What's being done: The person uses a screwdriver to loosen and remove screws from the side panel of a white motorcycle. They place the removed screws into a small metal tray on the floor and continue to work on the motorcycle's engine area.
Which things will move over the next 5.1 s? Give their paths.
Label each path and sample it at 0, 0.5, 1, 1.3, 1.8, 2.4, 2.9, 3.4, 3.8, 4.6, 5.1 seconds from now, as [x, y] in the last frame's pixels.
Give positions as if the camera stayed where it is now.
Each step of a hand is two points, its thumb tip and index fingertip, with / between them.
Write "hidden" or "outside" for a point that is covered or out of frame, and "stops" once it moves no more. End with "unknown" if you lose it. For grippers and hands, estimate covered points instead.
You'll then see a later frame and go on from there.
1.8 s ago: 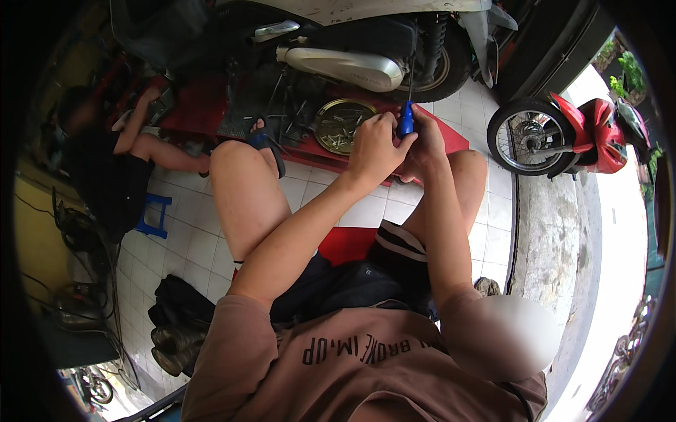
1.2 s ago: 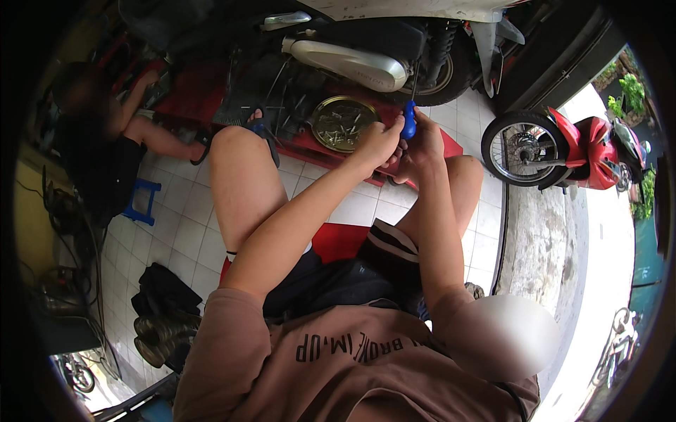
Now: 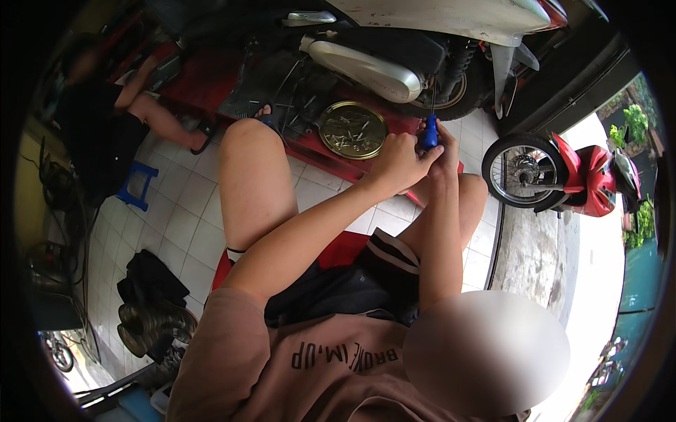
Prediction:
left hand: [434, 152]/[417, 156] [432, 156]/[421, 143] [420, 151]/[423, 134] [435, 151]/[425, 127] [435, 152]/[435, 123] [424, 159]/[435, 137] [421, 156]/[436, 141] [426, 154]/[440, 141] [434, 138]/[430, 165] [432, 132]/[422, 154] [435, 140]/[422, 154]

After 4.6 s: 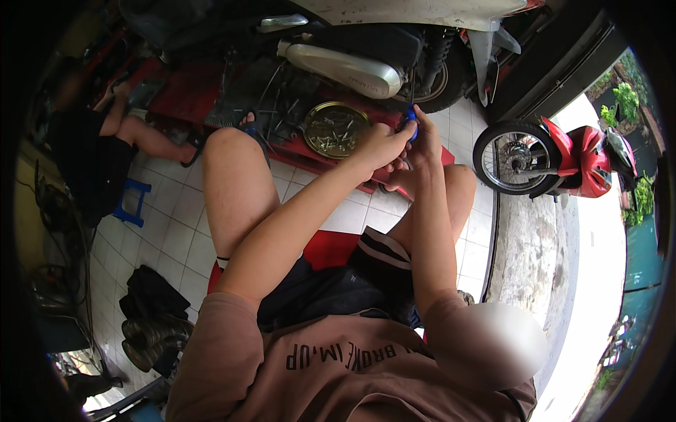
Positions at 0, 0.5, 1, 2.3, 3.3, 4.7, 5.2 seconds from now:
blue-handled screwdriver: [411, 112] [413, 115] [406, 122] [406, 119] [385, 157] [384, 156] [364, 146]
left hand: [412, 125]/[404, 148] [416, 133]/[405, 148] [415, 148]/[394, 153] [404, 131]/[403, 156] [327, 150]/[327, 148] [333, 119]/[340, 117] [343, 110]/[347, 109]
right hand: [416, 105]/[409, 116] [418, 107]/[406, 116] [409, 109]/[401, 117] [410, 110]/[397, 120] [394, 168]/[396, 167] [390, 160]/[393, 160] [367, 165]/[368, 159]

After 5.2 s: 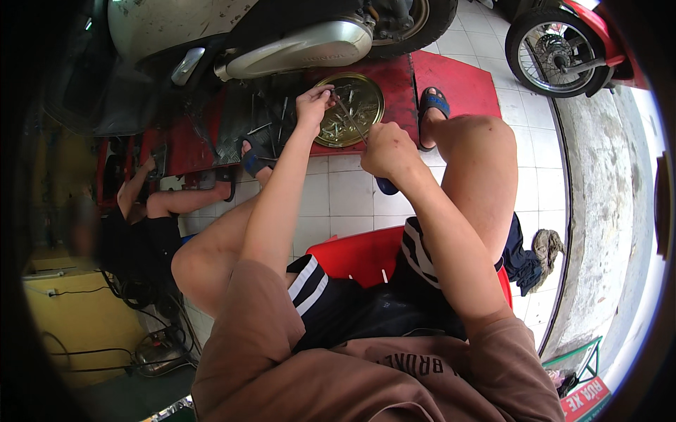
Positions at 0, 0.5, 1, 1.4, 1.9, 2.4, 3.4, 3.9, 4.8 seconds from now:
blue-handled screwdriver: [362, 131] [369, 116] [371, 115] [373, 122] [358, 114] [354, 124] [347, 92] [328, 104] [278, 97]
small dark screw: [332, 93] [346, 79] [360, 65] [372, 63] [328, 35] [322, 34] hidden hidden hidden
left hand: [330, 90]/[335, 86] [364, 71]/[360, 62] [361, 69]/[358, 60] [375, 69]/[370, 63] [342, 46]/[329, 36] [332, 40]/[323, 29] [327, 21]/[316, 15] [330, 44]/[341, 48] [287, 124]/[274, 130]
right hand: [375, 153]/[375, 143] [367, 139]/[371, 132] [376, 124]/[373, 129] [373, 145]/[375, 141] [370, 146]/[370, 138] [348, 136]/[356, 124] [340, 97]/[351, 96] [322, 93]/[315, 95] [286, 100]/[285, 113]

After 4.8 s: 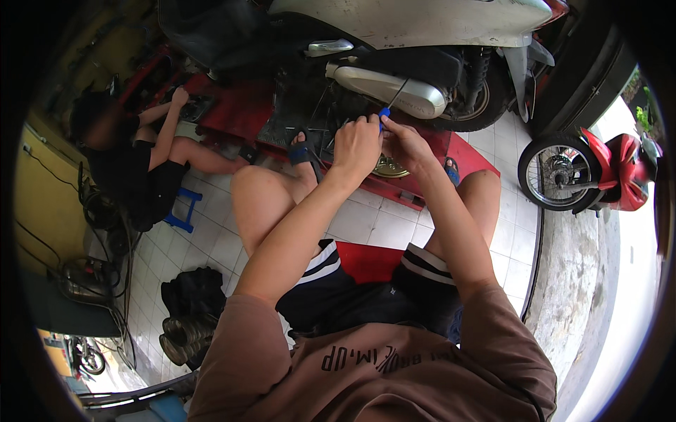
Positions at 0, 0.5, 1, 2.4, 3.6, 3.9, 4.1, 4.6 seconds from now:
blue-handled screwdriver: [386, 111] [390, 115] [396, 115] [394, 114] [394, 121] [396, 123] [392, 123] [395, 117]
left hand: [384, 131]/[372, 129] [383, 136]/[372, 131] [396, 139]/[381, 125] [393, 138]/[376, 136] [396, 147]/[379, 146] [394, 137]/[379, 155] [390, 142]/[377, 149] [392, 135]/[381, 155]
right hand: [387, 116]/[380, 125] [394, 119]/[385, 122] [398, 113]/[391, 117] [398, 107]/[391, 111] [399, 113]/[394, 125] [398, 113]/[390, 121] stops

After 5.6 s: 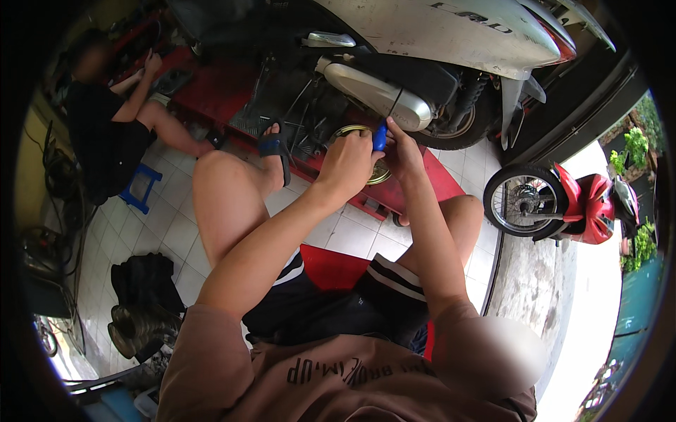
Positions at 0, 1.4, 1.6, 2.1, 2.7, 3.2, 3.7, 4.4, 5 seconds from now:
left hand: [376, 154]/[370, 140] [383, 147]/[369, 138] [390, 154]/[375, 140] [378, 147]/[373, 136] [388, 150]/[371, 134] [383, 149]/[363, 143] [368, 146]/[368, 134] [367, 153]/[361, 138] [260, 97]/[247, 107]
right hand: [389, 120]/[382, 126] [390, 118]/[383, 126] [394, 117]/[385, 120] [394, 117]/[383, 119] [394, 115]/[383, 121] [389, 116]/[377, 121] [382, 116]/[377, 121] [378, 123]/[369, 128] [380, 116]/[368, 120]

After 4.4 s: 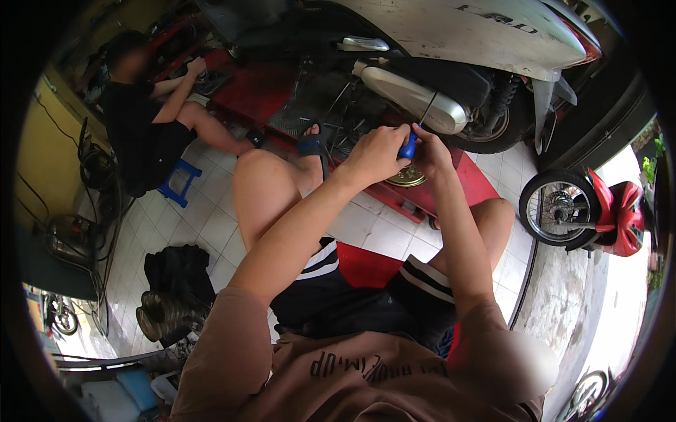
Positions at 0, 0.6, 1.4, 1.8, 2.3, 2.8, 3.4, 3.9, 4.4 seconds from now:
blue-handled screwdriver: [414, 133] [410, 129] [426, 125] [424, 128] [421, 124] [423, 127] [434, 135] [441, 165] [453, 170]
left hand: [404, 154]/[398, 139] [299, 98]/[287, 108] [416, 135]/[426, 154] [421, 156]/[403, 156] [406, 147]/[409, 137] [426, 142]/[413, 158] [435, 169]/[421, 160] [377, 181]/[366, 176] [386, 166]/[387, 163]
right hand: [414, 126]/[406, 130] [416, 118]/[405, 122] [433, 118]/[416, 117] [431, 120]/[422, 126] [429, 116]/[425, 122] [428, 116]/[424, 123] [432, 125]/[427, 127] [447, 170]/[444, 169] [463, 179]/[458, 175]

